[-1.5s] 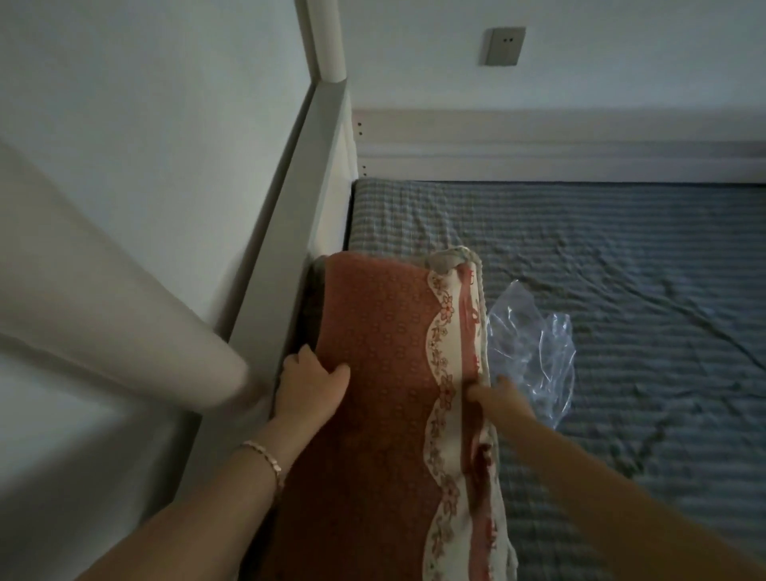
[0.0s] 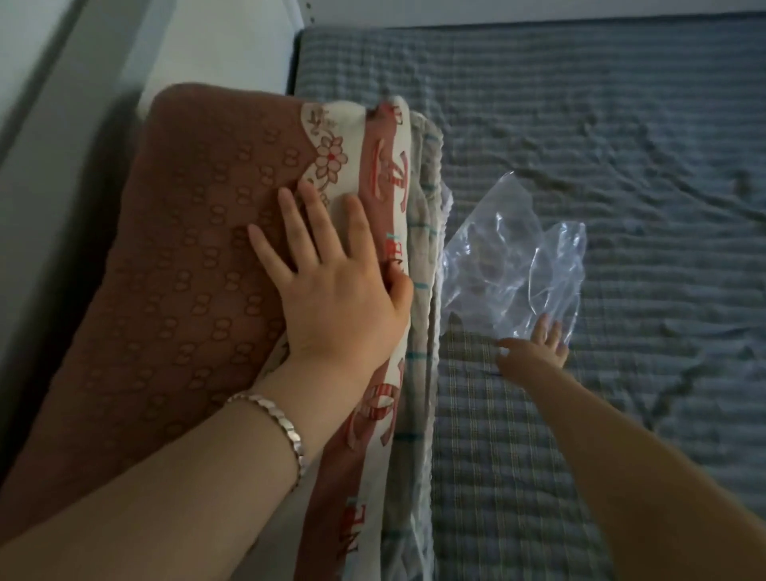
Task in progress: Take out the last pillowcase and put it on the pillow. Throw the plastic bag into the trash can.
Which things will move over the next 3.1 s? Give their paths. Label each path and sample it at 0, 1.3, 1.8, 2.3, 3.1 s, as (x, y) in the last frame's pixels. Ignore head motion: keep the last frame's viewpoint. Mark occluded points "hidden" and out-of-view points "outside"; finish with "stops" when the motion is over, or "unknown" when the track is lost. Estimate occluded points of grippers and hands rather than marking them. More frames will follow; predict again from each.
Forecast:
clear plastic bag: (515, 266) hidden hidden hidden outside

